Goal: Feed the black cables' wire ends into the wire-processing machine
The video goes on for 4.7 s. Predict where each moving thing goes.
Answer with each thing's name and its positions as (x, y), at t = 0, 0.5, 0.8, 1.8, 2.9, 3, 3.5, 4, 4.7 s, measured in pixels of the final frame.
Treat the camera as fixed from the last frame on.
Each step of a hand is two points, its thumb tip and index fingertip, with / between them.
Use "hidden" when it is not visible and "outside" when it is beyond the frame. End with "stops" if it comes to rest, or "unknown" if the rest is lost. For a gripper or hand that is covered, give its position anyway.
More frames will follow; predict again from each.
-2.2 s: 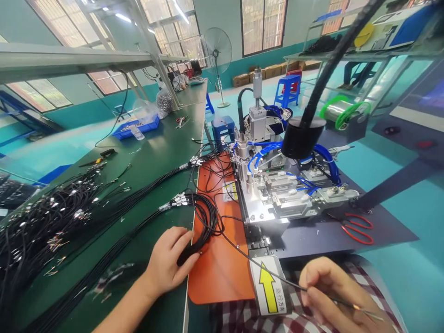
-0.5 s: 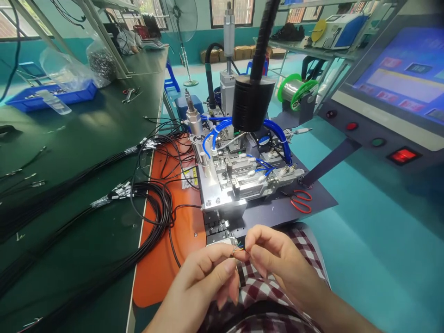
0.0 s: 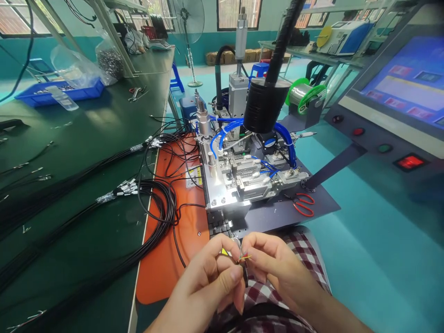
black cable with stripped wire ends: (177, 248) (183, 249) (181, 246) (179, 241) (181, 240) (180, 239) (178, 239) stops
left hand: (247, 262)/(243, 268) (250, 267)/(250, 272) (244, 252)/(245, 246) (237, 237)/(237, 250) (239, 243)/(240, 256) (236, 240)/(237, 253) (229, 235)/(232, 245) (228, 233)/(231, 244) (233, 226)/(231, 238)
right hand: (243, 248)/(248, 263) (248, 257)/(254, 262) (245, 247)/(254, 266) (238, 251)/(240, 260) (242, 236)/(244, 246) (241, 236)/(242, 244) (230, 238)/(235, 244) (230, 235)/(234, 245) (236, 226)/(235, 231)

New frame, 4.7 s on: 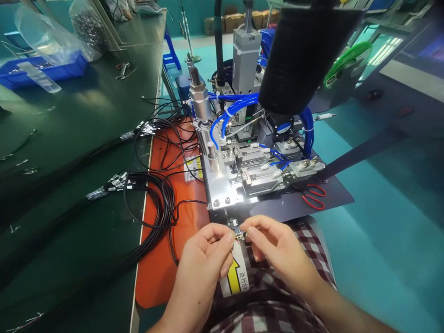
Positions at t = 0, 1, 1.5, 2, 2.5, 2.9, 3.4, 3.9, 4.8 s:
black cable with stripped wire ends: (171, 243) (164, 242) stops
left hand: (238, 230)/(236, 243) (222, 237)/(234, 225) (221, 237)/(234, 224) (220, 239)/(235, 223) (218, 241)/(235, 224) stops
right hand: (242, 230)/(240, 233) (241, 217)/(245, 227) stops

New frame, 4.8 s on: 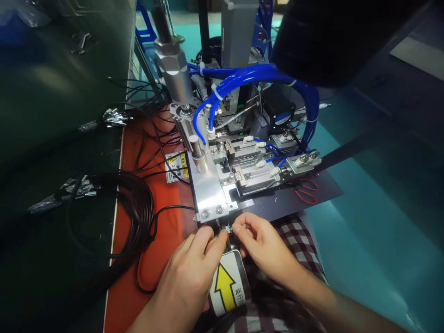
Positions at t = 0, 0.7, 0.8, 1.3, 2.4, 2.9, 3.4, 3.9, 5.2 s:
left hand: (208, 256)/(230, 232) (209, 256)/(230, 232) (208, 257)/(229, 232) (206, 255)/(228, 231) (210, 248)/(226, 237) (200, 256)/(222, 232) (203, 256)/(223, 234) (207, 252)/(226, 234) (182, 273)/(192, 239)
right hand: (234, 225)/(236, 234) (232, 223)/(231, 229) (232, 223)/(232, 230) (230, 223)/(235, 235) (233, 227)/(236, 239) (229, 221)/(235, 233) (229, 222)/(237, 239) (228, 221)/(235, 234) (246, 215)/(239, 224)

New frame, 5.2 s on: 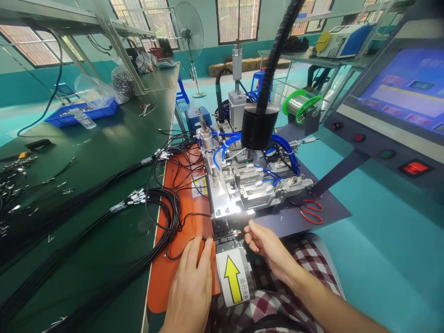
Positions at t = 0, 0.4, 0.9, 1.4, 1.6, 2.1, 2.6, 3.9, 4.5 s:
black cable with stripped wire ends: hidden hidden hidden (143, 247) (139, 245) (192, 243) (178, 243) (161, 256) (160, 256)
left hand: (202, 264)/(210, 240) (200, 258)/(208, 233) (172, 242)/(184, 231) (137, 253)/(144, 251) (132, 252)/(143, 242) (166, 259)/(170, 228) (198, 291)/(202, 277) (241, 257)/(241, 268) (239, 261)/(242, 268)
right hand: (252, 223)/(248, 234) (263, 238)/(262, 249) (280, 256)/(281, 267) (267, 257)/(274, 272) (251, 275)/(259, 287) (214, 295)/(208, 296) (235, 280)/(239, 278) (238, 243)/(245, 253) (239, 247)/(245, 259)

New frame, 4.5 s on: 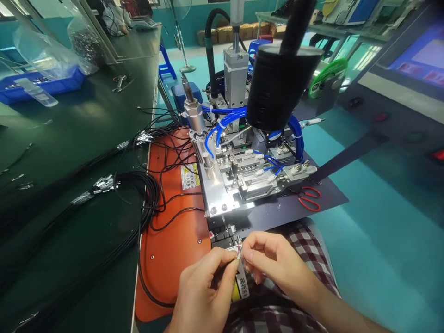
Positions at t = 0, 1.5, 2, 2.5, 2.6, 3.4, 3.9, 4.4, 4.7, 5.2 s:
black cable with stripped wire ends: (140, 270) (146, 262) (146, 263) (145, 266) (145, 266) (144, 267) (143, 269) (144, 267) stops
left hand: (238, 264)/(241, 272) (243, 260)/(242, 269) (243, 259)/(241, 267) (241, 266)/(245, 273) (240, 266)/(244, 272) (242, 263)/(242, 258) (239, 244)/(233, 249) (241, 256)/(240, 261) (240, 255)/(241, 259) (241, 250)/(237, 245)
right hand: (239, 251)/(245, 262) (239, 248)/(247, 261) (245, 251)/(245, 258) (247, 262)/(245, 268) (245, 266)/(244, 276) (240, 253)/(242, 260) (236, 254)/(239, 262) (252, 238)/(248, 248) (244, 249)/(246, 253) (240, 253)/(245, 265)

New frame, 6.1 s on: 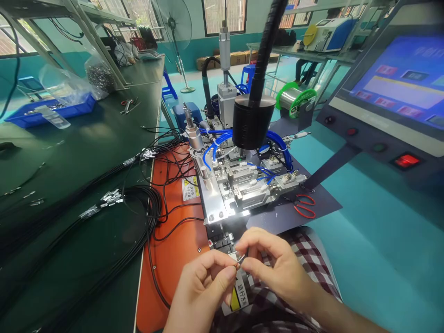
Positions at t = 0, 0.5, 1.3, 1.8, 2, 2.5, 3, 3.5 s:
black cable with stripped wire ends: (153, 273) (152, 273) (148, 274) (152, 264) (152, 258) stops
left hand: (239, 264)/(239, 275) (237, 261)/(236, 271) (236, 252)/(234, 262) (238, 250)/(235, 258) (238, 247)/(234, 255) (236, 247)/(234, 256) (234, 251)/(233, 261) (236, 259)/(235, 267)
right hand: (241, 258)/(241, 261) (241, 257)/(241, 266) (235, 260)/(241, 267) (235, 263)/(240, 273) (239, 255)/(241, 262) (237, 254)/(242, 264) (234, 247)/(240, 260) (239, 254)/(241, 265)

